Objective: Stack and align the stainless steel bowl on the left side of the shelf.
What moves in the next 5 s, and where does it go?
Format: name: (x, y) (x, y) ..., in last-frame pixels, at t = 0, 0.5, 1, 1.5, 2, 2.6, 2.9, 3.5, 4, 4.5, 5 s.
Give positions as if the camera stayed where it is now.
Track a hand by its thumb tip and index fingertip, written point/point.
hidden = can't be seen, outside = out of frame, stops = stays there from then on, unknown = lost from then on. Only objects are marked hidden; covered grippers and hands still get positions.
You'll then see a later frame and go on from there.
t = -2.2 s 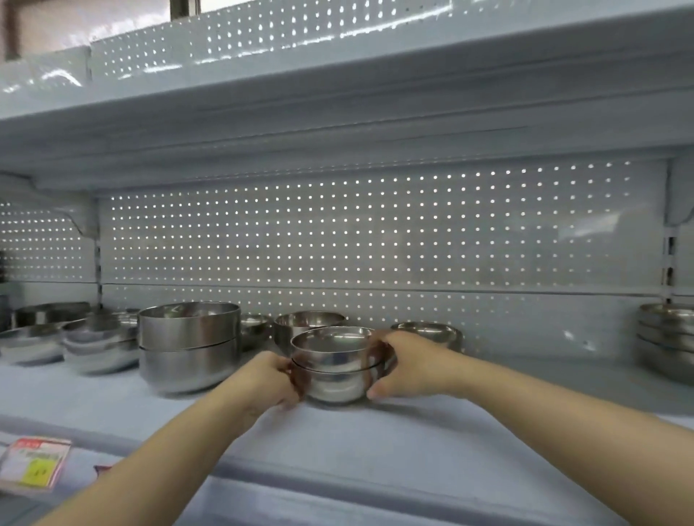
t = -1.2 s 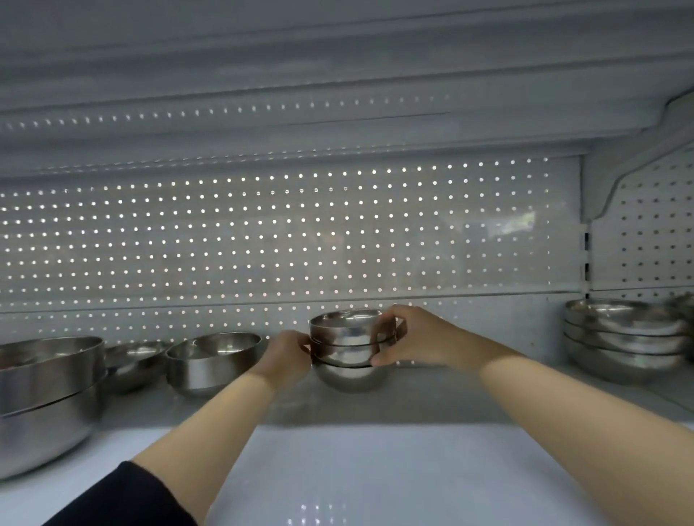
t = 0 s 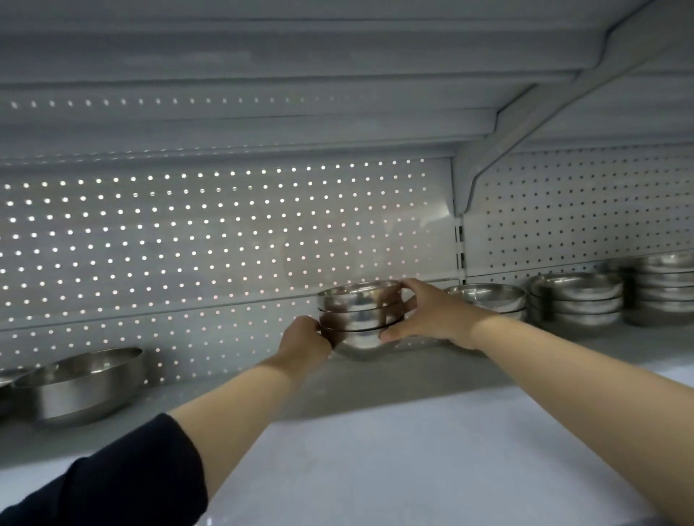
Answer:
pair of small steel bowls: (360, 306) (379, 323) (379, 321) (387, 318) stops
small steel bowl: (362, 341) (381, 357) (381, 357) (393, 349) stops
pair of deep steel bowls: outside outside outside outside outside outside outside (30, 298) (112, 335) stops
deep steel bowl: (80, 386) (80, 386) (80, 386) (80, 386) (80, 386) (80, 386) (80, 386) (80, 386) (80, 386) (80, 386) (59, 403)
left hand: (325, 338)/(325, 345) (337, 351)/(342, 358) (338, 354)/(343, 362) (294, 339)/(306, 321) outside outside outside outside (6, 371)/(52, 361) (8, 391)/(58, 370) (13, 411)/(52, 378)
right hand: (382, 338)/(384, 295) (398, 356)/(401, 314) (399, 353)/(403, 311) (396, 331)/(414, 299) (42, 412)/(93, 357) outside outside outside (62, 365)/(105, 293) (53, 372)/(132, 292) (55, 388)/(96, 348)

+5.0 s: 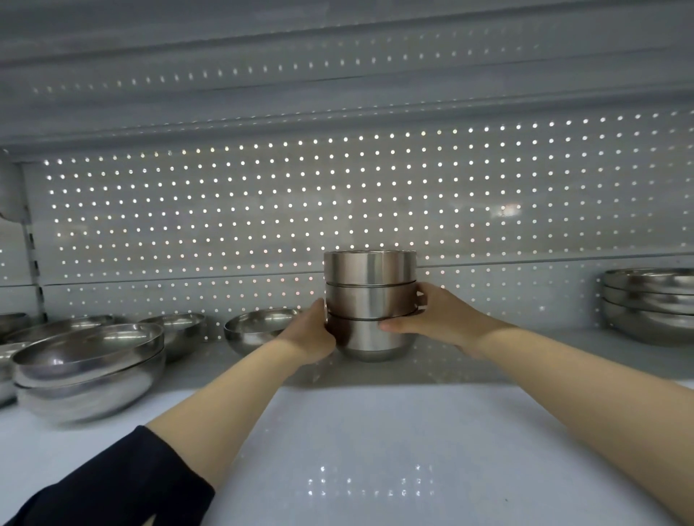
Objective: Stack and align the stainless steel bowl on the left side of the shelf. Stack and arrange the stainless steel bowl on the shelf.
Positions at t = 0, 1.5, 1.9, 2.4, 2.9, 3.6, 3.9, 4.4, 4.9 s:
pair of deep steel bowls: (371, 283) (372, 283) (390, 252) (523, 256) (526, 276) stops
deep steel bowl: (372, 338) (372, 338) (395, 310) (528, 310) (530, 330) (526, 330) (525, 330) (528, 324) (528, 324)
left hand: (322, 341)/(336, 318) (324, 339)/(331, 337) (353, 313)/(356, 312) (480, 311)/(480, 306) (481, 331)/(486, 325) (485, 337)/(484, 321) (486, 337)/(488, 325) (426, 291)/(432, 271) (208, 345)/(224, 322)
right hand: (378, 324)/(388, 293) (377, 334)/(401, 278) (412, 304)/(424, 243) (561, 307)/(567, 258) (558, 324)/(566, 272) (558, 323)/(569, 275) (557, 324)/(566, 274) (542, 255)/(566, 204) (244, 347)/(243, 304)

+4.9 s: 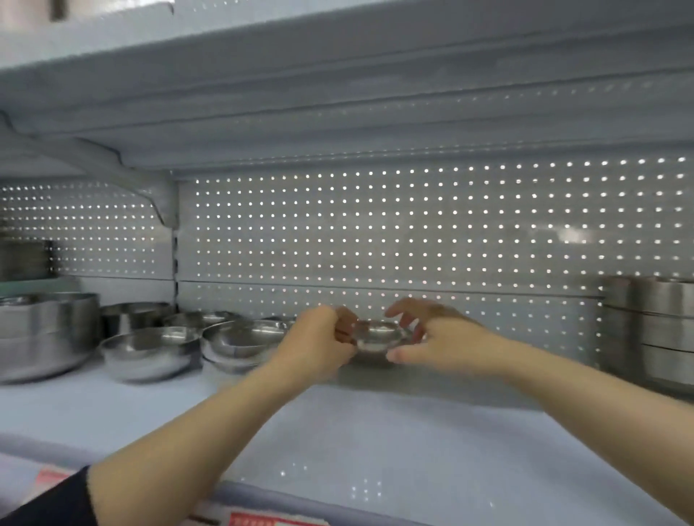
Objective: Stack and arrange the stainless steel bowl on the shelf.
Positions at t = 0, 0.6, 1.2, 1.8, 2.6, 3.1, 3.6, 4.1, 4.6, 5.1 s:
pair of small steel bowls: (241, 349) (282, 346) (381, 313) (379, 319) (376, 318) stops
small steel bowl: (150, 354) (150, 354) (150, 354) (150, 354) (150, 354) (150, 354) (163, 323) (262, 298) (263, 317) (262, 320)
left hand: (346, 347)/(357, 328) (216, 367)/(239, 360) (331, 324)/(342, 328) (337, 338)/(357, 326) (336, 337)/(350, 331) (76, 345)/(116, 322) (134, 345)/(156, 335) (239, 309)/(258, 302) (236, 323)/(257, 325) (240, 329)/(263, 330)
right hand: (384, 352)/(379, 314) (262, 374)/(281, 350) (381, 320)/(393, 299) (379, 321)/(394, 315) (377, 319)/(395, 302) (171, 351)/(181, 314) (163, 336)/(193, 335) (265, 302)/(280, 299) (268, 318)/(289, 323) (269, 325)/(290, 330)

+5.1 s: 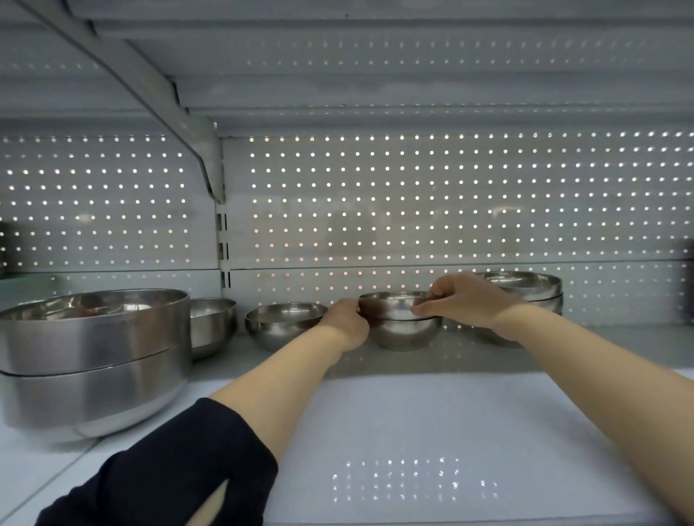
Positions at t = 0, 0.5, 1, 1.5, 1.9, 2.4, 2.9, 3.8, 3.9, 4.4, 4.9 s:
small steel bowl: (283, 323) (283, 323) (295, 322) (289, 308) (306, 260) (395, 272) (399, 295) (410, 288) stops
pair of deep steel bowls: (94, 362) (94, 362) (94, 362) (94, 362) (94, 362) (94, 362) (94, 362) (94, 362) (94, 362) (134, 350) (211, 255)
left hand: (352, 321)/(371, 319) (299, 276)/(304, 255) (269, 328)/(252, 318) (258, 323)/(261, 311) (266, 272)/(263, 251) (346, 287)/(356, 271) (344, 314)/(358, 278) outside outside (16, 422)/(12, 411) (130, 290)/(152, 283)
right hand: (409, 311)/(432, 315) (391, 270)/(401, 255) (299, 333)/(315, 307) (300, 318)/(317, 312) (320, 263)/(334, 249) (408, 274)/(422, 258) (412, 296)/(421, 285) (76, 366)/(116, 305) (89, 373)/(128, 312) (108, 383)/(141, 317) (200, 274)/(207, 231)

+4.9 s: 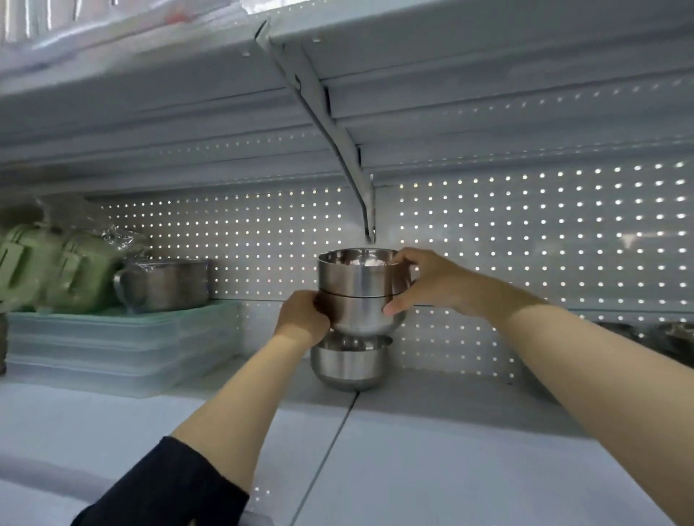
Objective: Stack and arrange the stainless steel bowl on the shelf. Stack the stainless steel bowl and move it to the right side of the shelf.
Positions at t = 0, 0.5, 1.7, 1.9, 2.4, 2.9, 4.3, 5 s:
pair of deep steel bowls: (362, 291) (353, 315) (357, 319) (382, 317) stops
left hand: (314, 322)/(329, 317) (301, 333)/(318, 332) (316, 351)/(310, 352) (323, 360)/(325, 350) outside unknown
right hand: (382, 313)/(385, 274) (370, 336)/(375, 297) (384, 342)/(388, 289) (448, 357)/(435, 290) outside unknown

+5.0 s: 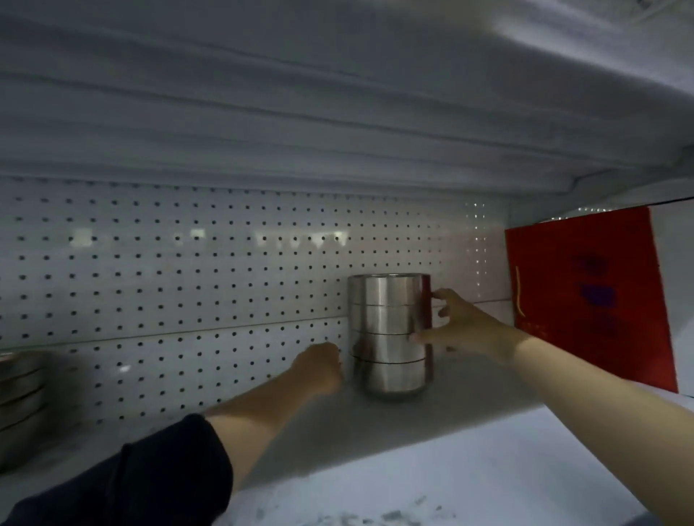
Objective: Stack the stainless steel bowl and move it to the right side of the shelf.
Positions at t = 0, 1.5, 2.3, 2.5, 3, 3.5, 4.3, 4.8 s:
stack of four deep steel bowls: (390, 334) (449, 325) hidden hidden hidden hidden hidden hidden
left hand: (340, 378)/(332, 362) (413, 364)/(396, 341) unknown
right hand: (405, 341)/(423, 291) (474, 342)/(467, 312) unknown

